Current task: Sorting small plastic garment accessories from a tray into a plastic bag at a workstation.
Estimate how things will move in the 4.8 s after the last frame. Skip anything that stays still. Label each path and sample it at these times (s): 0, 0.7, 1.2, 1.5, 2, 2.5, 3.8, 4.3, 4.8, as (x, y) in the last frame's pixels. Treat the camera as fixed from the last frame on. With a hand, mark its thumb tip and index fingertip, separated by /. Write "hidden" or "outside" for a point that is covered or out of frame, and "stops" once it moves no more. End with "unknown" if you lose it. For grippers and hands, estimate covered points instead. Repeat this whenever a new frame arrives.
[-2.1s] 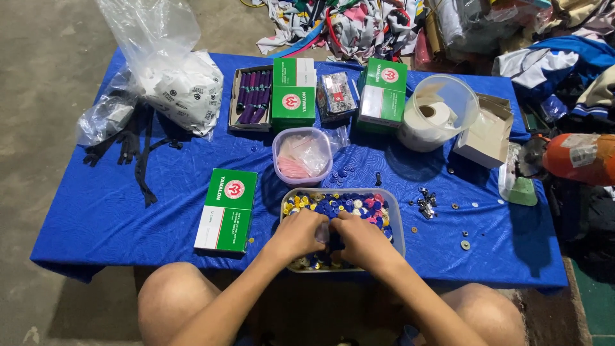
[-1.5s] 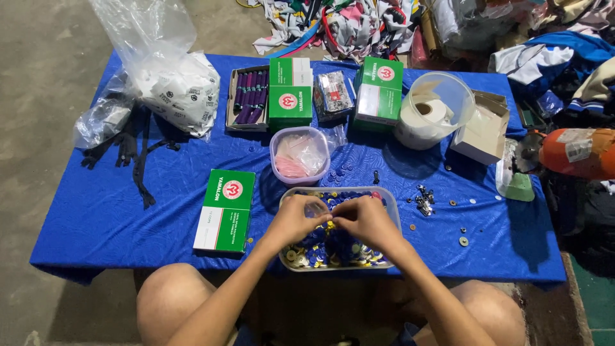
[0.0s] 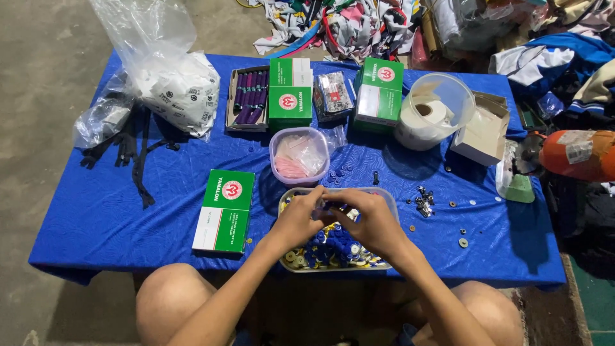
small clear plastic bag: (322, 210) (322, 214) (324, 233) (322, 232) (315, 213) (318, 220) (328, 233) (314, 211) (344, 231)
handful of blue plastic buttons: hidden hidden hidden (340, 233) (341, 210) (342, 211) hidden hidden hidden
left hand: (331, 222)/(330, 203) (341, 222)/(341, 205) (329, 241)/(331, 230) (327, 241)/(328, 232) (336, 215)/(333, 208) (339, 219)/(343, 207) (345, 238)/(357, 223) (341, 209)/(337, 209) (350, 242)/(350, 230)
right hand: (332, 212)/(319, 196) (334, 213)/(321, 199) (348, 252)/(346, 228) (339, 244)/(340, 227) (340, 221)/(338, 207) (343, 222)/(338, 206) (346, 201)/(328, 201) (372, 186)/(372, 205) (377, 177)/(375, 206)

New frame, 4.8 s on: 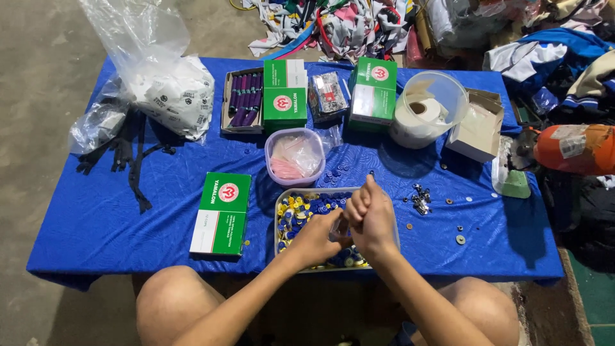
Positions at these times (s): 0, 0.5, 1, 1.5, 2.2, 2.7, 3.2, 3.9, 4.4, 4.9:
small clear plastic bag: (339, 230) (338, 230) (336, 226) (336, 224) (332, 221) (329, 217) (322, 210) (291, 190) (290, 190) (301, 196)
handful of mostly blue plastic buttons: hidden hidden hidden hidden hidden hidden hidden hidden (315, 209) (337, 208)
left hand: (346, 240)/(345, 228) (351, 236)/(344, 233) (349, 239)/(343, 235) (353, 231)/(343, 233) (356, 229)/(346, 229) (348, 223)/(346, 219) (338, 219)/(337, 205) (316, 180)/(309, 186) (313, 182)/(305, 185) (325, 188)/(319, 189)
right hand: (370, 174)/(370, 204) (355, 177)/(349, 211) (351, 182)/(337, 214) (359, 181)/(328, 179) (348, 190)/(335, 161) (336, 221)/(314, 175) (331, 195)/(341, 197) (299, 242)/(299, 227) (305, 219)/(307, 215) (340, 189)/(331, 198)

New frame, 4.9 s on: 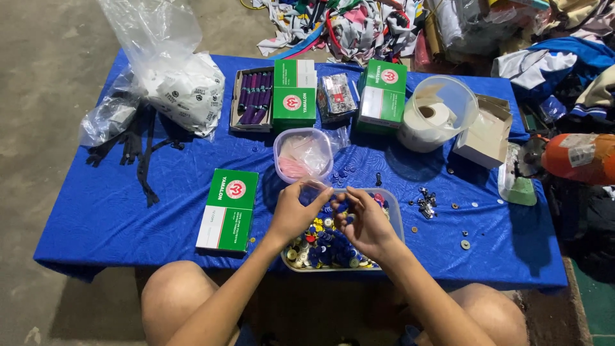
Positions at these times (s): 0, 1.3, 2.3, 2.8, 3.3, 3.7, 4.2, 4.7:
small clear plastic bag: (310, 195) (326, 211) (331, 219) (328, 213) (332, 222) (336, 221) (335, 222) (330, 219)
left hand: (334, 188)/(328, 188) (344, 204)/(345, 202) (338, 213)/(341, 207) (339, 207)/(343, 198) (345, 216)/(348, 207) (339, 207)/(342, 207) (340, 216)/(343, 210) (340, 214)/(344, 204)
right hand: (349, 189)/(340, 198) (364, 182)/(340, 174) (364, 183)/(337, 176) (366, 182)/(340, 175) (363, 184)/(338, 177) (364, 183)/(339, 175) (366, 184)/(342, 176) (362, 182)/(337, 175)

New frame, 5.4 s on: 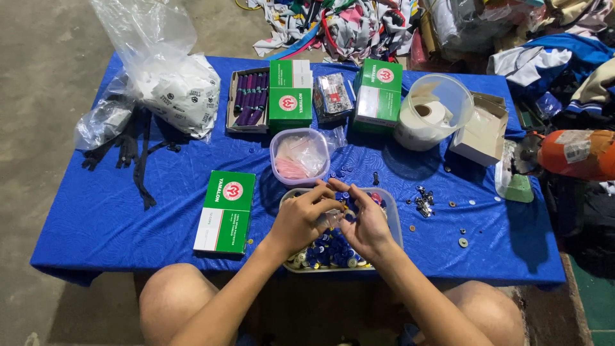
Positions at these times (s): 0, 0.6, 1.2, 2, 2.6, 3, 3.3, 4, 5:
right hand: (353, 184)/(331, 177) (357, 183)/(334, 177) (345, 183)/(322, 179) (359, 186)/(337, 179) (351, 184)/(328, 181) (347, 186)/(327, 183) (348, 190)/(327, 187) (350, 183)/(325, 180) (363, 183)/(353, 191)

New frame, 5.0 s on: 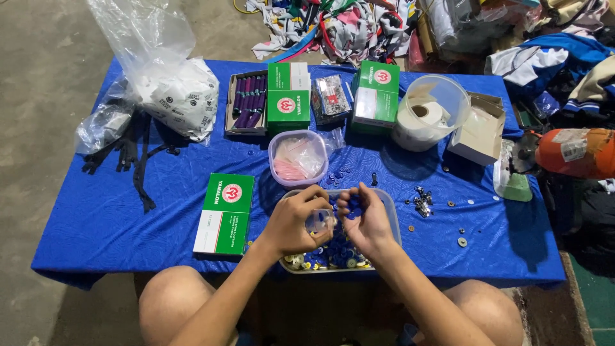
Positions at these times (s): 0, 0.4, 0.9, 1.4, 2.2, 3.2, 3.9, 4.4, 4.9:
small clear plastic bag: (320, 222) (329, 222) (337, 230) (336, 224) (323, 223) (302, 200) (314, 209) (319, 211) (326, 218)
left hand: (334, 225)/(331, 215) (342, 232)/(337, 216) (342, 238)/(333, 230) (342, 238)/(329, 235) (346, 230)/(332, 234) (327, 189)/(324, 194) (329, 213)/(328, 208) (330, 221)/(324, 209) (322, 225)/(325, 215)
right hand: (361, 184)/(350, 191) (380, 170)/(380, 200) (361, 179)/(353, 211) (365, 180)/(332, 206) (328, 222)/(305, 195) (333, 265)/(328, 240) (331, 231)/(327, 224) (341, 216)/(337, 205) (334, 222)/(329, 208)

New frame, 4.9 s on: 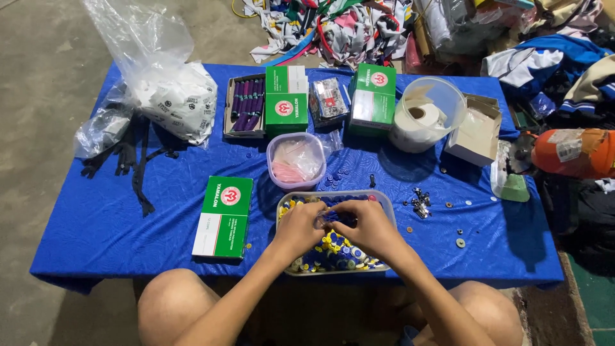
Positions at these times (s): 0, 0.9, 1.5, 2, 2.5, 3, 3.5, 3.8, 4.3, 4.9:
small clear plastic bag: (325, 220) (323, 219) (325, 223) (327, 218) (326, 217) (327, 213) (327, 213) (328, 212) (315, 204) (311, 206)
left hand: (320, 227)/(323, 217) (326, 225)/(326, 215) (322, 233)/(328, 217) (338, 223)/(332, 215) (336, 224)/(333, 208) (339, 218)/(338, 201) (339, 218)/(339, 202) (344, 216)/(341, 203) (326, 195)/(329, 193) (322, 204)/(324, 195)
right hand: (332, 224)/(327, 210) (333, 223)/(328, 208) (328, 215)/(328, 205) (340, 214)/(329, 197) (335, 215)/(325, 203) (339, 201)/(327, 190) (338, 204)/(329, 194) (345, 197)/(337, 185) (348, 211)/(336, 207) (322, 207)/(320, 199)

